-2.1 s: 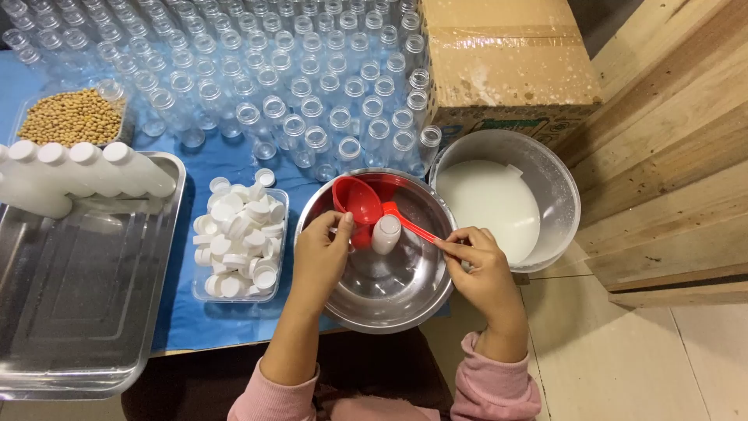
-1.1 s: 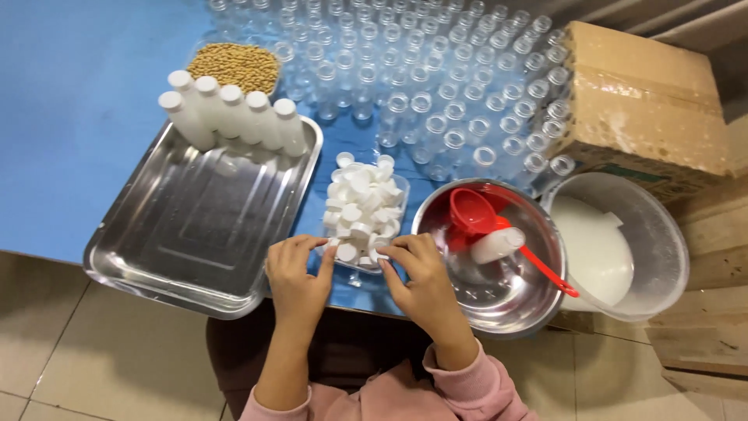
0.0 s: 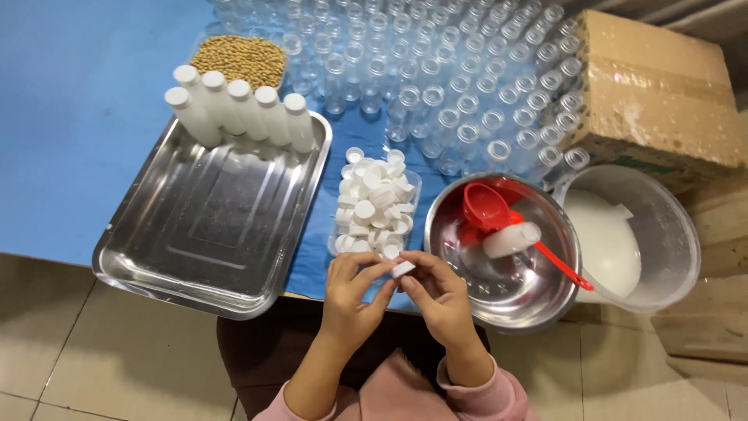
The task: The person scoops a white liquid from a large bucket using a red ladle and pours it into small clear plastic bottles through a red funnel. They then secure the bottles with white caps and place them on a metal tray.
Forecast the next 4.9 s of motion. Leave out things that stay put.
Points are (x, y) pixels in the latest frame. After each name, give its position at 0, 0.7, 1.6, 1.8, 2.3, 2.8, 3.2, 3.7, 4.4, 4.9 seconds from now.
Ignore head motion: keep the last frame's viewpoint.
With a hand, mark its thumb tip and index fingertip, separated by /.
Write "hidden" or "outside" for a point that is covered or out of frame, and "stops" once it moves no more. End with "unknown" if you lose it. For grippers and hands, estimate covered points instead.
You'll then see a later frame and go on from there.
small plastic bottle of white liquid: (511, 240) (520, 240) (508, 270) (506, 268) (503, 265) (501, 265) (505, 266) (506, 266) (505, 268) (533, 289)
white bottle cap: (403, 268) (580, 309) (562, 286) (546, 268) (541, 259) (532, 261) (535, 262) (532, 261) (526, 261) (571, 286)
left hand: (394, 275)/(395, 265) (531, 261)/(528, 217) (525, 281)/(517, 258) (515, 274)/(517, 255) (508, 268)/(514, 254) (508, 273)/(508, 258) (506, 272)/(512, 259) (507, 279)/(511, 258) (506, 276)/(503, 256) (554, 313)/(538, 280)
right hand: (404, 280)/(403, 258) (573, 309)/(570, 297) (545, 290)/(560, 266) (530, 271)/(542, 258) (523, 267)/(525, 256) (527, 273)/(519, 266) (510, 268)/(525, 274) (507, 266)/(524, 261) (502, 264)/(519, 251) (528, 308)/(546, 271)

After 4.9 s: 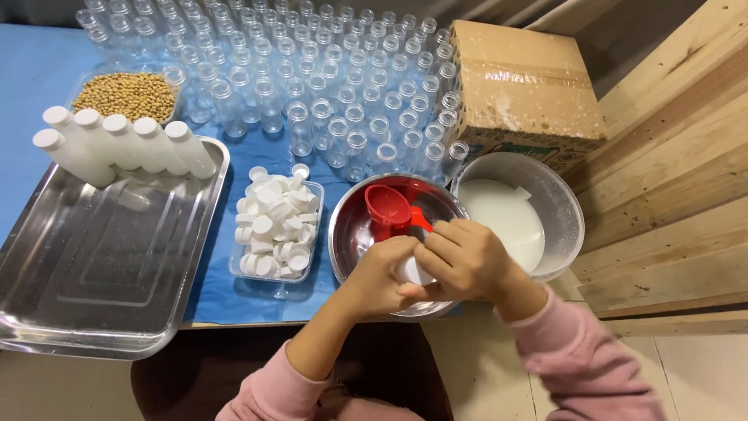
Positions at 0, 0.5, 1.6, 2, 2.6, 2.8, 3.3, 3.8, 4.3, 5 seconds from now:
small plastic bottle of white liquid: (411, 271) (420, 246) (143, 203) (109, 176) (107, 162) stops
white bottle cap: (425, 260) (423, 239) (114, 186) (78, 156) (78, 139) stops
small clear plastic bottle: hidden hidden hidden hidden hidden hidden (216, 97) (194, 105) (270, 151) (422, 236)
left hand: (438, 291)/(426, 263) (421, 253)/(414, 252) (152, 219)/(121, 188) (123, 201)/(109, 205) (114, 192)/(112, 204) (126, 175)/(131, 191) (227, 154)/(226, 149) (218, 154)/(187, 112) (309, 197)/(297, 151) (409, 257)/(406, 227)
right hand: (399, 289)/(417, 252) (410, 233)/(439, 244) (129, 208)/(142, 183) (89, 177)/(105, 157) (115, 168)/(138, 163) (148, 121)/(163, 123) (236, 114)/(229, 82) (220, 120)/(216, 91) (303, 184)/(302, 141) (418, 244)/(419, 222)

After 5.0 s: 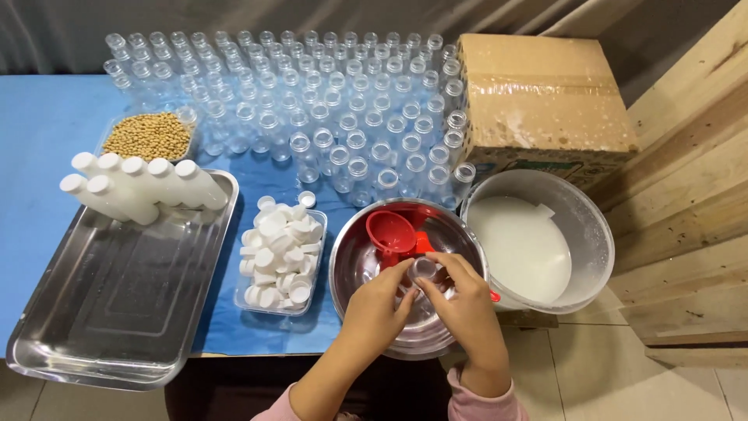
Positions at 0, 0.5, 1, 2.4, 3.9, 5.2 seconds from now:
red funnel: (390, 233) (392, 233) (382, 234) (431, 239) (424, 252) (418, 247)
red ladle: (435, 254) (449, 264) (469, 260) (470, 313) (504, 230) (540, 207)
left hand: (415, 292)/(412, 259) (390, 247)/(380, 274) (376, 257)/(373, 286) (407, 245)/(407, 272) (395, 252)/(398, 271) (387, 256)/(391, 275)
right hand: (423, 280)/(423, 256) (457, 289)/(467, 264) (483, 298)/(483, 268) (491, 343)/(478, 320) (494, 205)/(495, 227) (535, 202)/(536, 207)

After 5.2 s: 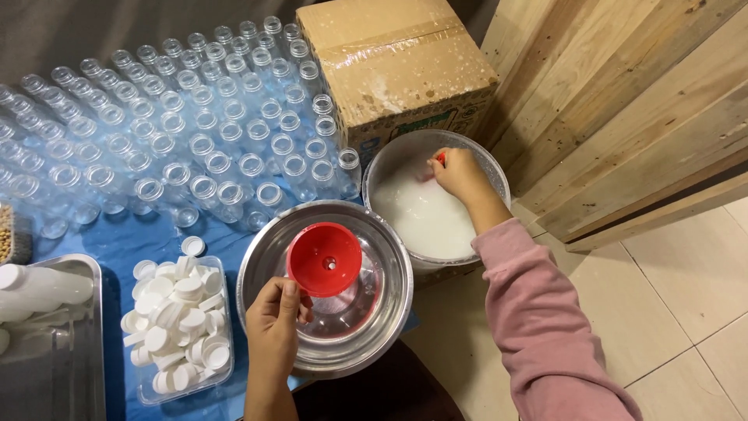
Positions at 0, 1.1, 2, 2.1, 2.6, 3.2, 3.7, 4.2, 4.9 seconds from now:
red ladle: (432, 167) hidden (430, 201) (426, 196) (408, 172) (421, 170) (426, 170) (401, 229) (368, 289)
left hand: (293, 283)/(306, 299) (291, 284)/(307, 303) (296, 286)/(311, 303) (297, 286)/(312, 305) (299, 287)/(313, 306) (300, 287)/(314, 308) (303, 293)/(316, 314) (300, 288)/(315, 307) (307, 286)/(321, 306)
right hand: (430, 162)/(434, 165) (440, 184)/(436, 187) (425, 184)/(432, 193) (434, 177)/(438, 195) (403, 171)/(404, 178) (421, 151)/(419, 160) (447, 141)/(439, 157) (445, 200)/(432, 218) (381, 314)/(387, 302)

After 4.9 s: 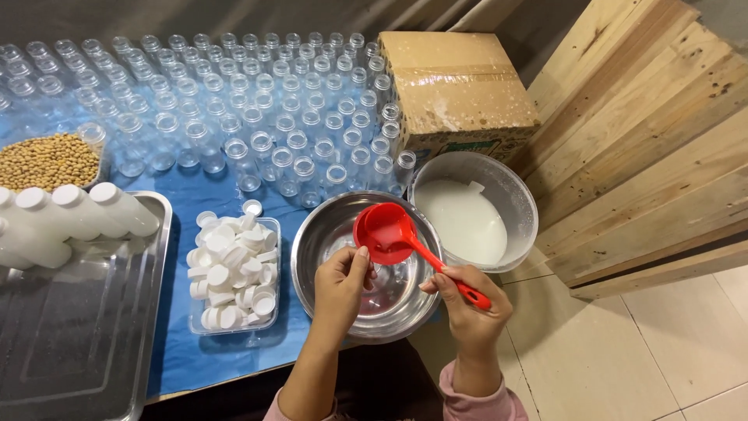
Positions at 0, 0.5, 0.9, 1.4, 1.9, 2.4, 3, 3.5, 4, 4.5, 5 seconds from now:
red ladle: (428, 256) (460, 252) (481, 212) (469, 204) (469, 206) (489, 209) (438, 248) (423, 256) (432, 253) (430, 261) (490, 213)
left hand: (365, 251)/(373, 272) (366, 252)/(374, 274) (365, 252)/(373, 275) (363, 258)/(370, 279) (365, 259)/(371, 281) (368, 258)/(374, 281) (361, 247)/(373, 276) (360, 245)/(376, 274) (359, 247)/(375, 275) (360, 250)/(373, 274) (359, 252)/(362, 283)
right hand: (436, 279)/(443, 270) (491, 289)/(482, 280) (493, 201)/(489, 208) (472, 204)/(464, 208) (478, 201)/(470, 203) (522, 194)/(507, 204) (467, 245)/(458, 253) (439, 273)/(438, 270) (454, 279)/(450, 275) (448, 291)/(438, 280) (495, 209)/(491, 209)

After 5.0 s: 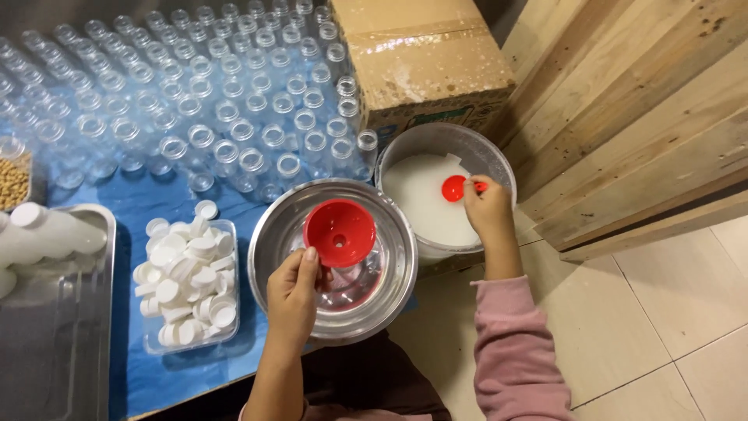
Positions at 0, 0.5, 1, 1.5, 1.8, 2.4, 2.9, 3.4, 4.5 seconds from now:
red ladle: (465, 187) (450, 189) (458, 189) (454, 194) (458, 189) (423, 201) (387, 249) (393, 234) (458, 197)
right hand: (469, 183)/(466, 183) (453, 189)/(444, 192) (460, 189)/(456, 188) (457, 192)/(453, 191) (471, 183)/(464, 185) (456, 195)/(442, 199) (416, 266)/(407, 260) (427, 267)/(418, 258) (459, 197)/(451, 196)

